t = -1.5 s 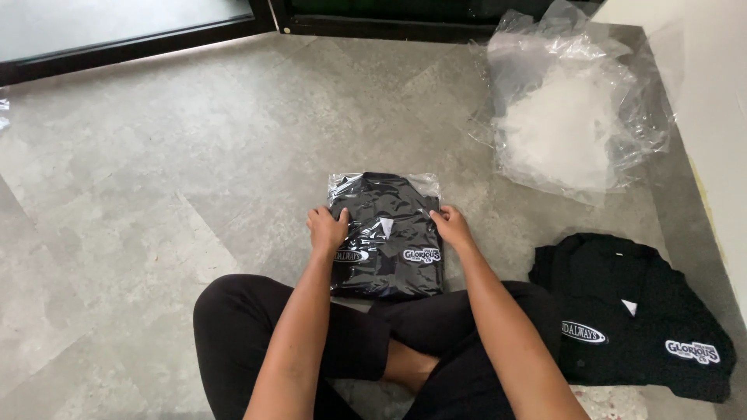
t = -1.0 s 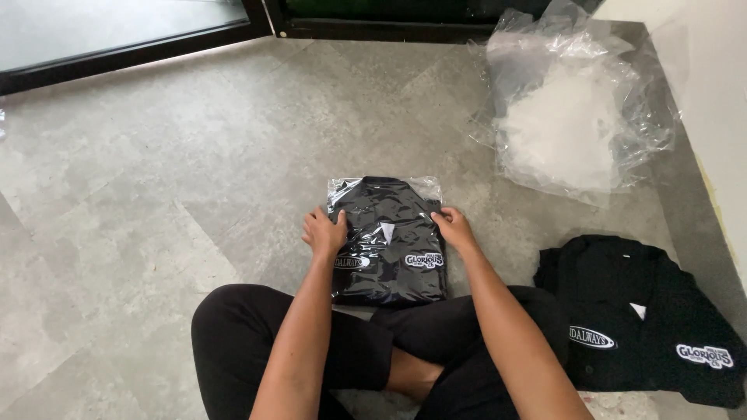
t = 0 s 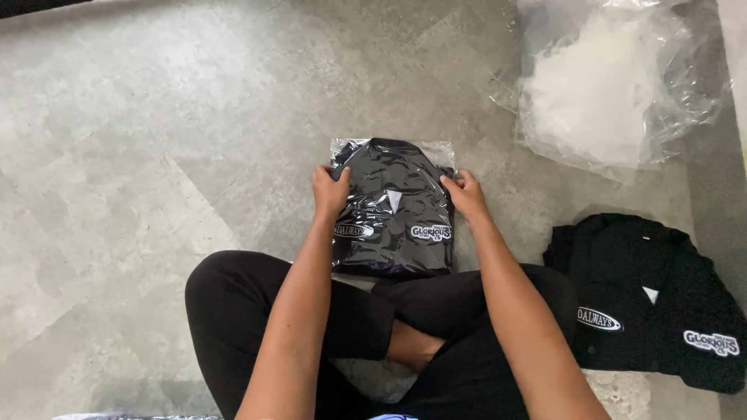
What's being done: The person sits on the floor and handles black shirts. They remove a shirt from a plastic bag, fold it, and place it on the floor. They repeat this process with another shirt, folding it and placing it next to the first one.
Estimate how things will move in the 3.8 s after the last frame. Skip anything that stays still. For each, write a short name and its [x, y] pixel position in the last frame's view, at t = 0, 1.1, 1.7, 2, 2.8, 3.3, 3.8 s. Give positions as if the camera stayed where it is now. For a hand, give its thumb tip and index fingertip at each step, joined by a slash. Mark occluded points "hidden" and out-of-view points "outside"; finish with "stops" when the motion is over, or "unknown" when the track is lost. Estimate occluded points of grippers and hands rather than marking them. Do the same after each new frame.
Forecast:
left hand: [348, 168]/[330, 168] [352, 159]/[328, 158] [348, 154]/[339, 163] [352, 153]/[339, 159] [365, 159]/[351, 164] [364, 162]/[349, 172] [349, 159]/[336, 171]
right hand: [438, 178]/[458, 173] [441, 172]/[456, 165] [439, 172]/[446, 161] [441, 169]/[449, 164] [437, 165]/[452, 161] [430, 171]/[436, 171] [424, 170]/[442, 163]

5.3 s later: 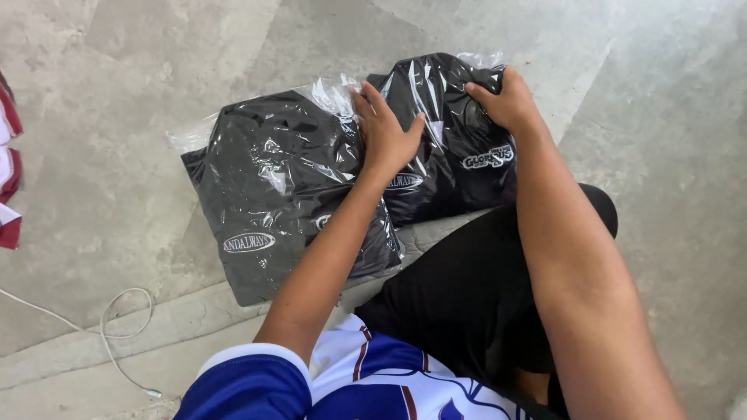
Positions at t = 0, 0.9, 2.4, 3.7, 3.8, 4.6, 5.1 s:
black shirt packed in clear plastic: [441, 140] [433, 139] [425, 145] [397, 153] [395, 153] [394, 153] [403, 153]
left hand: [423, 117]/[365, 85] [438, 216]/[449, 149] [423, 188]/[404, 115] [393, 196]/[371, 123] [394, 196]/[372, 122] [397, 194]/[373, 121] [407, 166]/[375, 112]
right hand: [470, 87]/[490, 86] [456, 95]/[483, 66] [440, 105]/[472, 76] [407, 122]/[431, 76] [397, 126]/[410, 79] [389, 131]/[393, 89] [456, 121]/[475, 70]

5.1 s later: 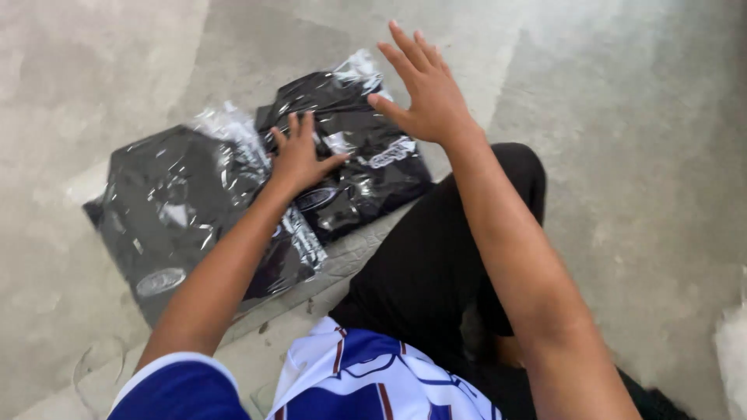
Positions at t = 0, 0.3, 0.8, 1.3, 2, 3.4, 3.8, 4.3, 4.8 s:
black shirt packed in clear plastic: [344, 149] [417, 188] stops
left hand: [348, 160]/[309, 115] [366, 156]/[344, 125] outside outside outside outside outside outside outside
right hand: [374, 104]/[381, 53] [576, 217]/[607, 188] outside outside outside outside outside outside outside

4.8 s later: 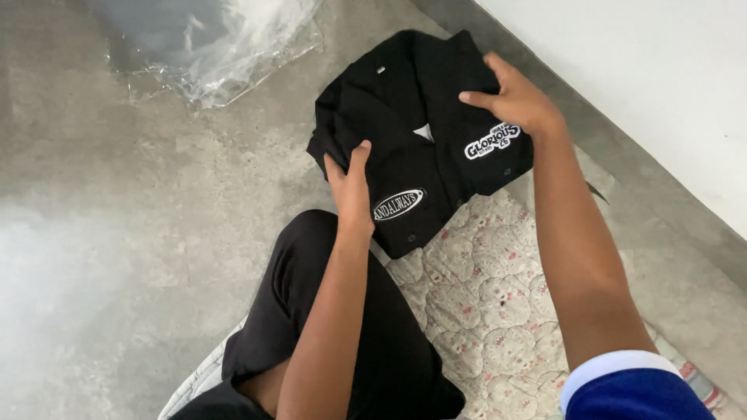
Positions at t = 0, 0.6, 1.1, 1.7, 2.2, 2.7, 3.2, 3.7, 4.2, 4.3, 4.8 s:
folded black collared shirt: [425, 140] [430, 150] [432, 167] [387, 157] [118, 271] [134, 297] [122, 295] [113, 301] [97, 313] stops
left hand: [369, 144]/[336, 141] [367, 151]/[342, 147] [375, 163]/[352, 162] [325, 137]/[307, 124] [98, 263]/[86, 259] [99, 286]/[92, 295] [94, 280]/[100, 285] [84, 281]/[87, 281] [91, 276]/[74, 276] [119, 263]/[78, 261] [135, 265]/[90, 259]
right hand: [462, 92]/[465, 69] [445, 96]/[461, 84] [444, 104]/[462, 89] [424, 81]/[444, 62] [172, 172]/[193, 150] [196, 195]/[215, 176] [185, 204]/[203, 183] [176, 210]/[194, 186] [175, 220]/[168, 186] [162, 236]/[150, 198] [155, 256]/[148, 212]

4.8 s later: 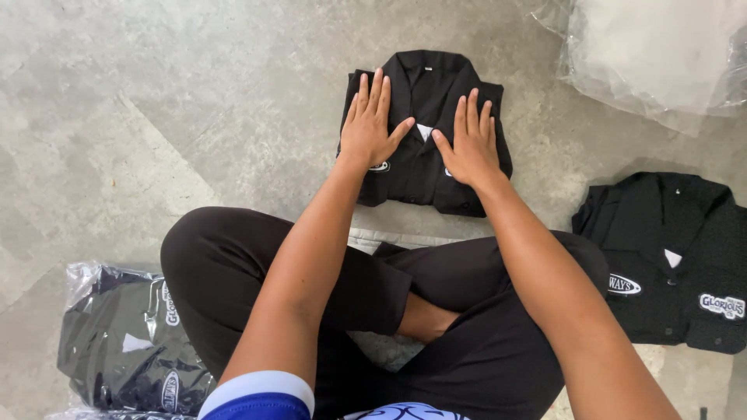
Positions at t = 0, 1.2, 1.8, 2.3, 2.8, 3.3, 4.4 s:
folded black collared shirt: [424, 135] [422, 130] [418, 133] [419, 128] [416, 147] [419, 150] [418, 143]
left hand: [412, 119]/[386, 77] [393, 213]/[387, 147] [391, 176]/[371, 156] [364, 147]/[337, 140] [365, 160]/[336, 131] [414, 150]/[383, 106] [495, 105]/[491, 77]
right hand: [435, 132]/[465, 97] [422, 195]/[442, 150] [432, 181]/[440, 164] [477, 152]/[521, 152] [471, 168]/[506, 144] [426, 151]/[456, 114] [613, 76]/[617, 73]

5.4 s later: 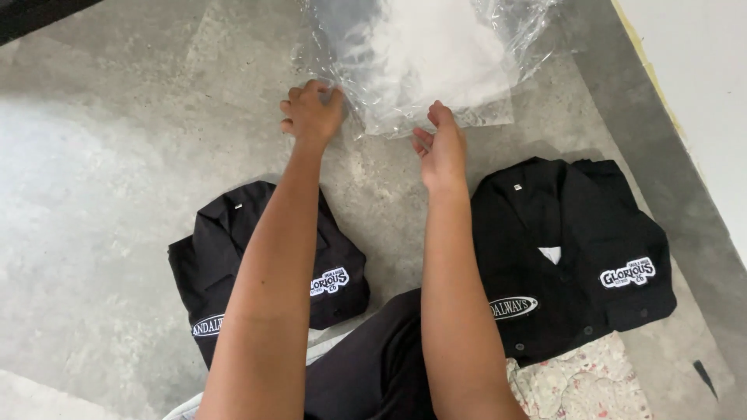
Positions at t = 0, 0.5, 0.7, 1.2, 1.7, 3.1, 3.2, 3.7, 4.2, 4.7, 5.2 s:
clear plastic bag: hidden [419, 65] [412, 63] [374, 69] [300, 81] [206, 244] [207, 246] [216, 251] [219, 256] [223, 267] [216, 286]
left hand: [337, 92]/[327, 96] [345, 97]/[347, 97] [333, 93]/[333, 94] [288, 96]/[290, 89] [239, 145]/[226, 132] [209, 324]/[227, 302] [208, 324]/[227, 302] [218, 316]/[228, 295] [225, 313]/[222, 293] [218, 321]/[206, 293] [209, 317]/[211, 288]
right hand: [438, 103]/[433, 107] [441, 109]/[439, 109] [449, 108]/[458, 111] [452, 109]/[447, 109] [422, 108]/[419, 106] [257, 367]/[230, 347] [258, 368]/[230, 347] [248, 387]/[216, 363] [237, 403]/[232, 386] [265, 347]/[274, 301] [259, 333]/[263, 295]

